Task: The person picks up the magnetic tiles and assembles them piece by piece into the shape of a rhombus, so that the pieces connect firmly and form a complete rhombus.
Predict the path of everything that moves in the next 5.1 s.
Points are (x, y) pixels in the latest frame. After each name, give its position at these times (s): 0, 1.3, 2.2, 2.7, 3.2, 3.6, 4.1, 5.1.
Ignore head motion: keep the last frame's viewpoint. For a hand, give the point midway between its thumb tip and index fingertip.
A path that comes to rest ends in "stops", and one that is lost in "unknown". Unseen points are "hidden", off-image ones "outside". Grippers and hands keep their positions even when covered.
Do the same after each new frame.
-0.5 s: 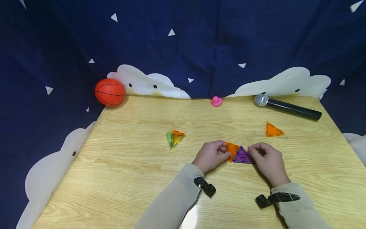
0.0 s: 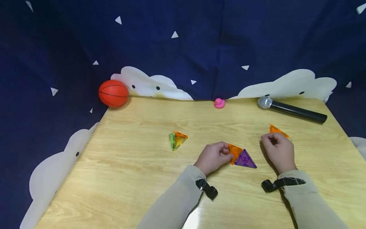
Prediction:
orange triangular magnetic tile: (277, 131) (274, 141) (268, 158) (273, 160) (273, 161) (276, 163) (270, 159) (257, 157)
right hand: (265, 137) (269, 136) (269, 144) (270, 153) (275, 160) (275, 162) (268, 155) (256, 159)

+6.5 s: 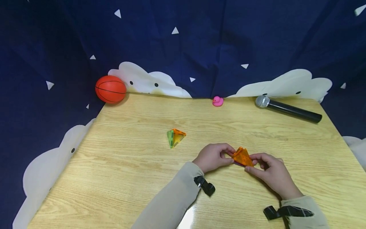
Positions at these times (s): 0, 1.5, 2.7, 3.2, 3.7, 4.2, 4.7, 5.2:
orange triangular magnetic tile: (244, 158) (245, 157) (243, 161) (242, 160) (243, 159) (244, 162) (246, 166) (250, 165)
left hand: (236, 157) (240, 154) (240, 161) (242, 161) (243, 161) (244, 163) (242, 166) (237, 161)
right hand: (248, 162) (244, 156) (240, 161) (241, 159) (242, 158) (241, 162) (242, 165) (245, 163)

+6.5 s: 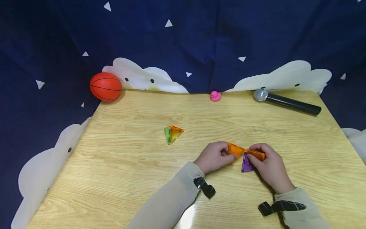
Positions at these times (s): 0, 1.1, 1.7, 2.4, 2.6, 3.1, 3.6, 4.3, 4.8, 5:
orange triangular magnetic tile: (236, 150) (240, 155) (238, 150) (232, 146) (231, 145) (231, 145) (231, 145) (223, 147) stops
purple triangular magnetic tile: (248, 165) (244, 164) (238, 158) (227, 150) (227, 149) (226, 150) (226, 150) (218, 151) stops
orange triangular magnetic tile: (257, 155) (249, 155) (246, 156) (233, 155) (233, 155) (233, 155) (233, 155) (224, 155) (226, 157) (227, 158)
green, yellow and orange magnetic tile pyramid: (173, 134) (173, 134) (173, 134) (173, 134) (173, 134) (183, 141) (205, 155) (209, 159) stops
left hand: (234, 157) (243, 156) (235, 147) (177, 112) (174, 113) (189, 124) (214, 139) (222, 139) (224, 140) (225, 140)
right hand: (250, 152) (247, 152) (243, 155) (243, 158) (243, 157) (242, 156) (238, 155) (239, 158) (235, 158) (234, 159)

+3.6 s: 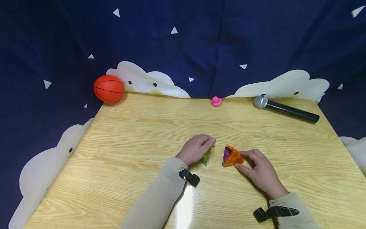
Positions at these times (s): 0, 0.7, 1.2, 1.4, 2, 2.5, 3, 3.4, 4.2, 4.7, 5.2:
orange triangular magnetic tile: (232, 149) (223, 150) (225, 152) (225, 152) hidden hidden hidden (213, 141) (208, 138) (209, 138) (201, 134)
purple triangular magnetic tile: (227, 154) (218, 155) (220, 156) (220, 157) hidden hidden hidden hidden hidden hidden hidden
orange triangular magnetic tile: (233, 159) (225, 159) (226, 161) (227, 162) (226, 160) (224, 159) (221, 156) (212, 148) (207, 145) (209, 146) (202, 142)
green, yellow and orange magnetic tile pyramid: (206, 157) (211, 161) (213, 162) (213, 163) (213, 162) (212, 161) (211, 159) (201, 145) (195, 144) (196, 142) (189, 138)
left hand: (215, 142) (223, 143) (225, 144) (226, 144) (226, 145) (225, 147) (222, 143) (213, 139) (194, 139) (206, 138) (198, 135)

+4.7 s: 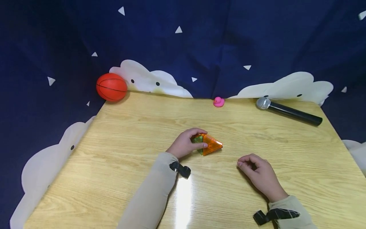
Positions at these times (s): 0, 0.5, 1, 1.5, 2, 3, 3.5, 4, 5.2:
orange triangular magnetic tile: (212, 139) (204, 135) (189, 127) (188, 126) (220, 135) (237, 139) (228, 140) stops
orange triangular magnetic tile: (212, 146) (204, 142) (190, 134) (188, 132) (220, 142) (236, 146) (225, 147) stops
green, yellow and orange magnetic tile pyramid: (199, 142) (192, 138) (179, 131) (177, 130) (208, 140) (224, 146) (214, 143) stops
left hand: (209, 138) (201, 135) (186, 128) (184, 126) (212, 136) (220, 142) (210, 136) (208, 138) (207, 137)
right hand: (240, 162) (240, 162) (240, 162) (240, 162) (240, 162) (243, 146) (236, 148) (236, 147) (239, 144)

